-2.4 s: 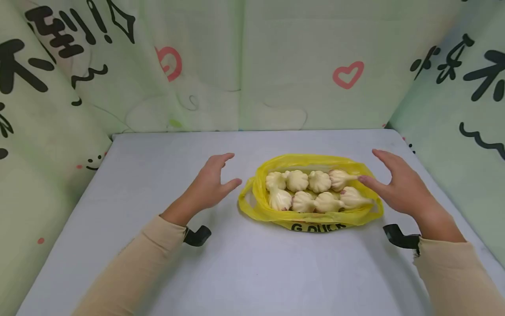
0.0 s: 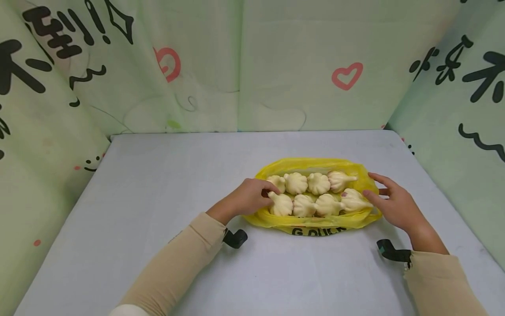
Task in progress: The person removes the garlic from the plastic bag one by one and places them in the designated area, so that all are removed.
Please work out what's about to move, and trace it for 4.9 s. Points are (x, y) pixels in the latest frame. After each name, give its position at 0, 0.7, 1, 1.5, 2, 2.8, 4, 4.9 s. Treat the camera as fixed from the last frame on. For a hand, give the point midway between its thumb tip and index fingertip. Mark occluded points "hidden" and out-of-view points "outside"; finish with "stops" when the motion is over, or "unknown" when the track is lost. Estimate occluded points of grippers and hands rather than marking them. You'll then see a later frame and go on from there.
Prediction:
white garlic bulb: (282, 205) (279, 194) (271, 188) (244, 178) (227, 171) stops
left hand: (283, 198) (278, 189) (269, 182) (243, 172) (228, 167) (232, 167) (234, 165) (251, 157)

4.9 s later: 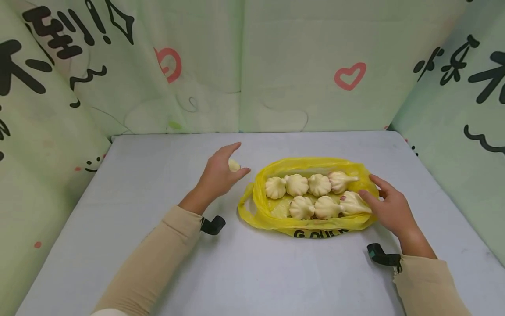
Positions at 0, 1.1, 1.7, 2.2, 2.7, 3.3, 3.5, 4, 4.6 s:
white garlic bulb: (275, 188) (275, 188) (280, 188) (281, 185) (279, 180) (256, 169) (246, 169) (225, 167) (205, 166)
left hand: (252, 158) (291, 182) (289, 183) (287, 177) (283, 170) (261, 158) (252, 159) (228, 154) (210, 156)

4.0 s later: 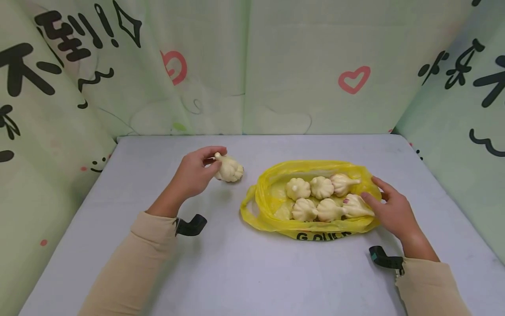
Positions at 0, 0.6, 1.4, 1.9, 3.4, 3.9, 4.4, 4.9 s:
white garlic bulb: (228, 169) (208, 167) (208, 171) stops
left hand: (231, 156) (213, 158) (212, 161) (214, 163) (215, 165) (214, 163) (214, 161) (228, 155)

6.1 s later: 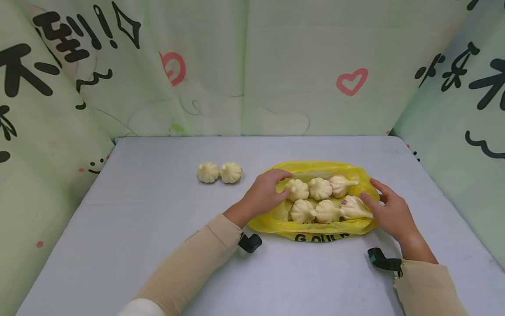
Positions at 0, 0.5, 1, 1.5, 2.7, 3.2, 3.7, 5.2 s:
white garlic bulb: (297, 190) (297, 190) (299, 190) (296, 187) (270, 164) (244, 152) (219, 149) (180, 165)
left hand: (298, 183) (303, 187) (302, 188) (300, 183) (272, 160) (243, 147) (220, 145) (182, 160)

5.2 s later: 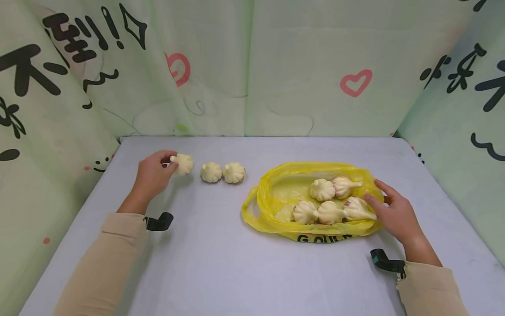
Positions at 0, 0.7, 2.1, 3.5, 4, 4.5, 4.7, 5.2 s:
white garlic bulb: (184, 164) (186, 172) (192, 171) stops
left hand: (186, 159) (189, 166) (196, 168) (195, 170) (193, 170) (195, 169) (195, 168) (195, 160)

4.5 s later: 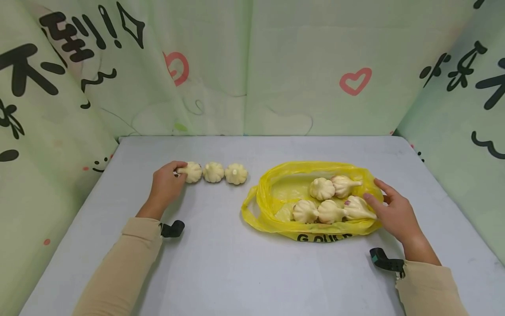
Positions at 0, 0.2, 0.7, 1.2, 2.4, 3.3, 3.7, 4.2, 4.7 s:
white garlic bulb: (305, 212) (305, 212) (305, 212) (305, 212) (306, 209) (307, 213) (305, 206) (285, 189) (259, 183)
left hand: (194, 169) (194, 168) (194, 159) (226, 163) (314, 206) (318, 211) (314, 203) (294, 188) (268, 181)

